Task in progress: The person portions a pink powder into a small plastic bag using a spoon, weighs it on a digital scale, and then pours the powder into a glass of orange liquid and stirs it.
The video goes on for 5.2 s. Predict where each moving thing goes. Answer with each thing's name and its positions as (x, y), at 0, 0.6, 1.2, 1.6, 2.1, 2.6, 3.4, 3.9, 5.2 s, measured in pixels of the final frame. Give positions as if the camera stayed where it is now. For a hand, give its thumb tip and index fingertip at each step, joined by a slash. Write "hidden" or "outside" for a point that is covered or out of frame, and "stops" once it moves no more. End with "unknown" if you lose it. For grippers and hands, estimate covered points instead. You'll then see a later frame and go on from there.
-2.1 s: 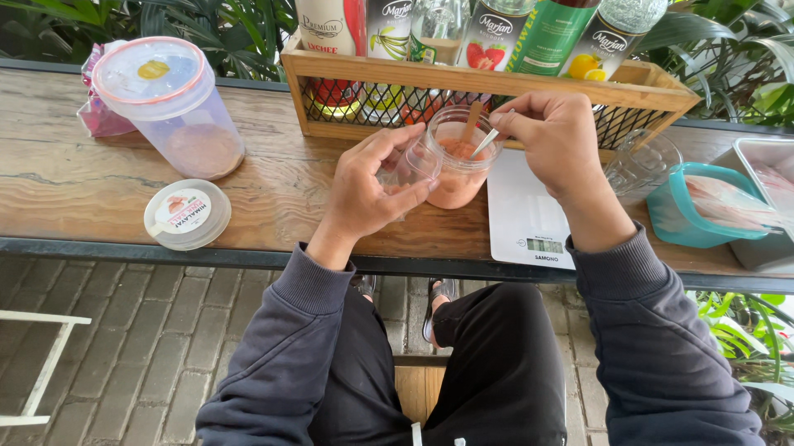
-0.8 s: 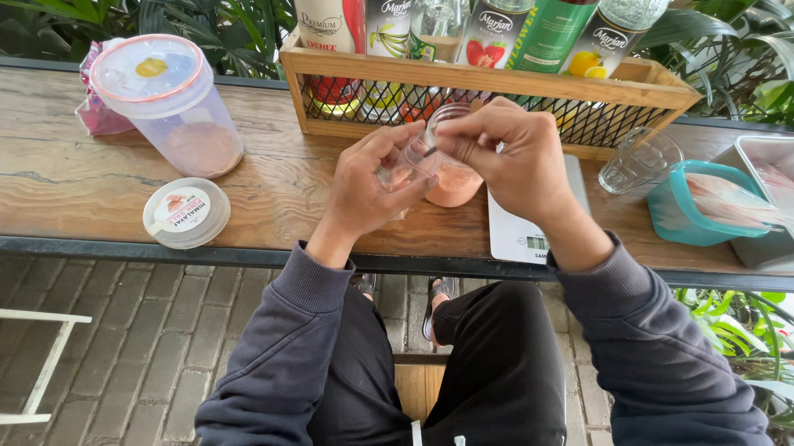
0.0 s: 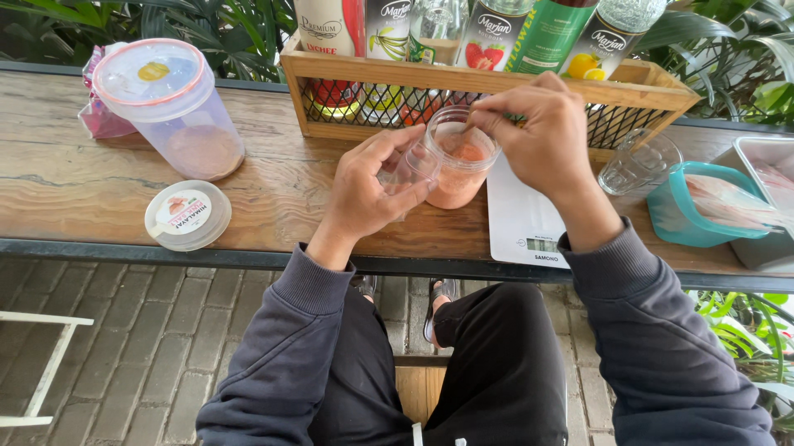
small metal spoon: (473, 126) (476, 138) (479, 133) (481, 130) (483, 126) (490, 134) (490, 130) (517, 107) hidden
right hand: (472, 112)/(476, 104) (478, 125)/(480, 121) (450, 129)/(456, 124) (466, 116)/(471, 104) (486, 113)/(486, 102) (495, 117)/(495, 110) (496, 105)/(495, 102) (541, 76)/(538, 82) (488, 123)/(488, 114)

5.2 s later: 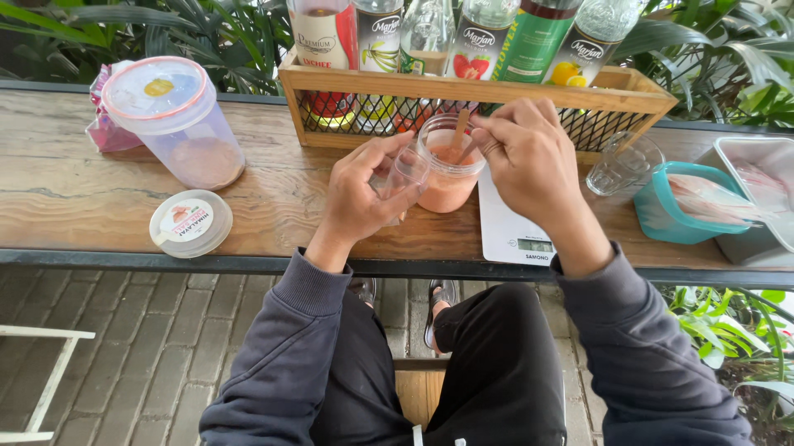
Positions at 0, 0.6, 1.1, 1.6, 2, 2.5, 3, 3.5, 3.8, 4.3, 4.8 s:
small clear zip bag: (401, 178) (459, 200) (549, 219) (573, 219) (557, 220) (561, 217) (548, 207) (532, 198) stops
left hand: (426, 185)/(411, 136) (487, 204)/(466, 158) (555, 210)/(549, 196) (579, 201)/(562, 201) (561, 204)/(550, 203) (547, 200)/(542, 200) (538, 188)/(552, 169) (554, 247)/(539, 224) (512, 237)/(511, 207) (419, 199)/(409, 222) (422, 201)/(411, 227)
right hand: (476, 130)/(476, 122) (470, 206)/(478, 199) (573, 205)/(576, 210) (580, 203)/(589, 199) (577, 203)/(584, 210) (585, 199)/(595, 210) (564, 175)/(576, 176) (546, 178)/(553, 170) (596, 186)/(606, 179) (603, 202)/(604, 214) (605, 202)/(605, 215)

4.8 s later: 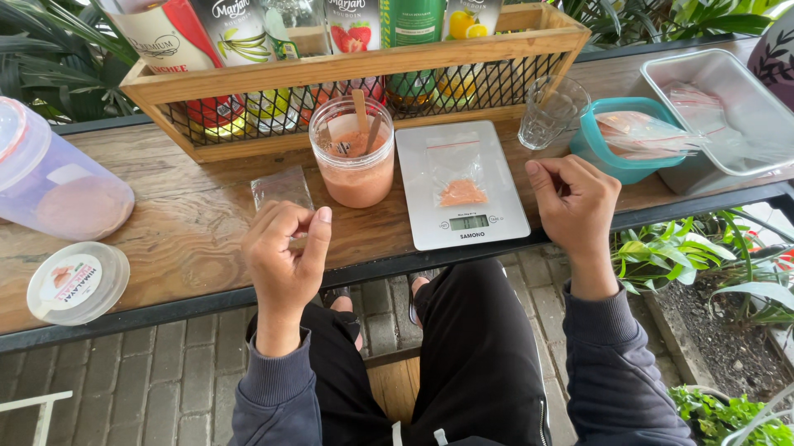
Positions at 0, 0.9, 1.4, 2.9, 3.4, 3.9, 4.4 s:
small clear zip bag: (457, 172) (457, 174) (487, 170) (637, 131) hidden hidden hidden
left hand: (321, 205)/(320, 235) (320, 204)/(313, 238) (319, 203)/(311, 234) (302, 207)/(297, 233) (308, 205)/(305, 234) (288, 211)/(301, 220) (294, 237)/(265, 207)
right hand: (530, 160)/(532, 174) (462, 151)/(448, 123) (522, 153)/(519, 147) (645, 115)/(639, 105) (616, 141)/(615, 152) (518, 167)/(520, 162) (520, 167)/(523, 163)

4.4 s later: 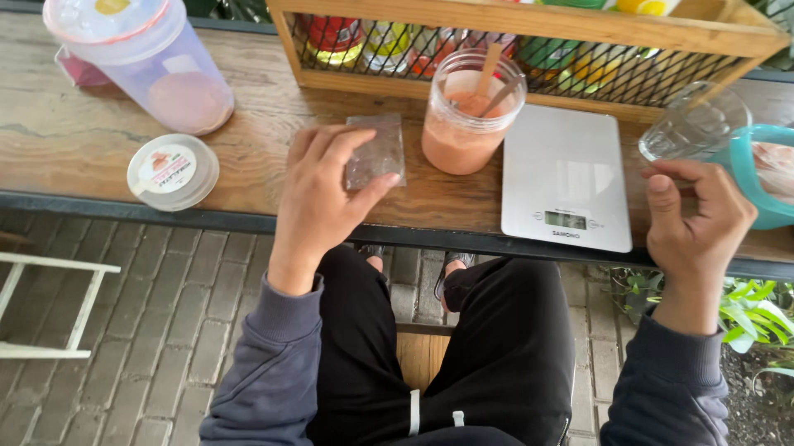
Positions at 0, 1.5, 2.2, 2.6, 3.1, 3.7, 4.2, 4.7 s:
small clear zip bag: (375, 152) (410, 137) (340, 103) (330, 114) (319, 112) (352, 125) (353, 139) (370, 150)
left hand: (392, 176)/(372, 136) (385, 156)/(355, 102) (282, 83)/(287, 83) (274, 105)/(275, 107) (265, 103)/(268, 105) (308, 110)/(306, 114) (315, 123)/(313, 133) (336, 138)/(331, 137)
right hand: (656, 172)/(655, 169) (415, 152)/(410, 143) (374, 185)/(364, 148) (386, 222)/(364, 207) (345, 258)/(334, 218) (350, 305)/(378, 203) (371, 308)/(363, 261) (467, 237)/(472, 223)

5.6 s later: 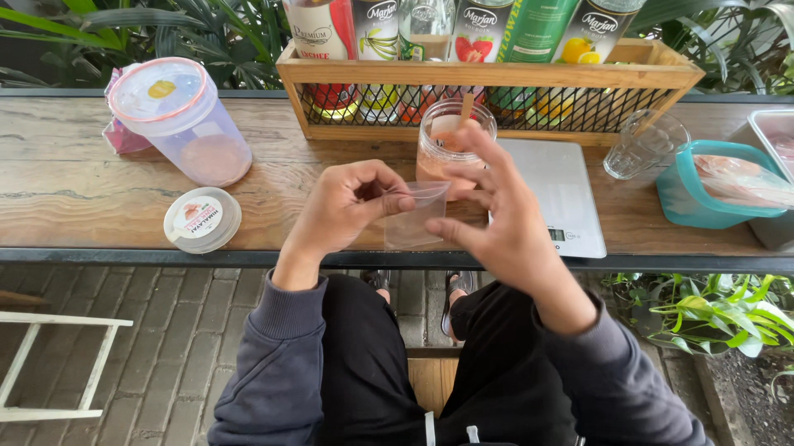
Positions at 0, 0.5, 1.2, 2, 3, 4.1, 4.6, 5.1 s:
small metal spoon: hidden hidden hidden hidden hidden (467, 137) (477, 132) (484, 129)
small clear zip bag: (416, 214) (429, 181) (441, 182) (419, 216) (421, 179) (397, 139) (401, 147) (398, 151)
left hand: (415, 203)/(406, 197) (403, 172)/(389, 132) (414, 184)/(399, 136) (443, 210)/(435, 187) (452, 197)/(442, 139) (430, 159)/(397, 96) (435, 162)/(408, 101) (433, 160)/(412, 110)
right hand: (423, 226)/(473, 131) (448, 167)/(467, 151) (461, 166)/(472, 163) (444, 201)/(450, 180) (439, 167)/(434, 170) (469, 120)/(471, 112) (478, 114)/(479, 111) (489, 105)/(487, 104)

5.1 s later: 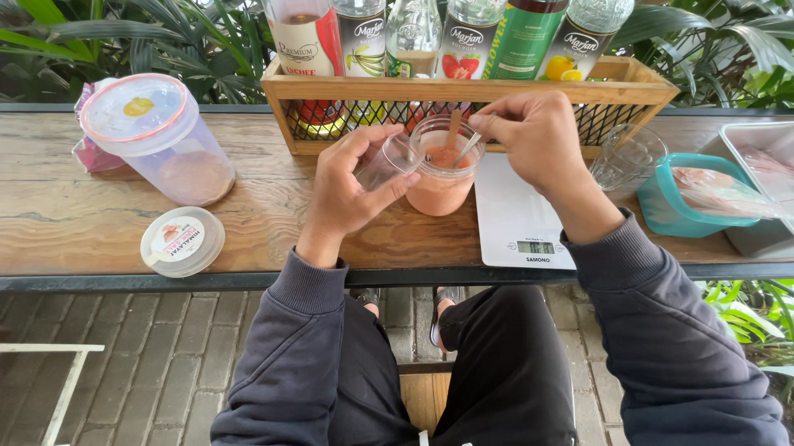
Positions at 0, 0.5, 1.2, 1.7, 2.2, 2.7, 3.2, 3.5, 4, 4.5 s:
small metal spoon: (471, 142) (496, 123) (425, 144) (483, 116) (466, 141) (495, 115) (424, 155) (456, 129) (462, 147) (482, 134)
left hand: (424, 175)/(402, 126) (418, 174)/(402, 135) (421, 180)/(403, 135) (421, 177)/(401, 132) (421, 179)/(403, 132) (422, 182)/(408, 144) (424, 179)/(410, 144) (421, 183)/(406, 141) (420, 177)/(404, 133) (420, 179)/(406, 142)
right hand: (476, 119)/(475, 118) (512, 91)/(512, 98) (431, 122)/(431, 120) (497, 81)/(503, 84) (475, 116)/(473, 119) (518, 81)/(520, 94) (422, 144)/(424, 143) (468, 106)/(471, 102) (459, 126)/(463, 124) (492, 104)/(492, 114)

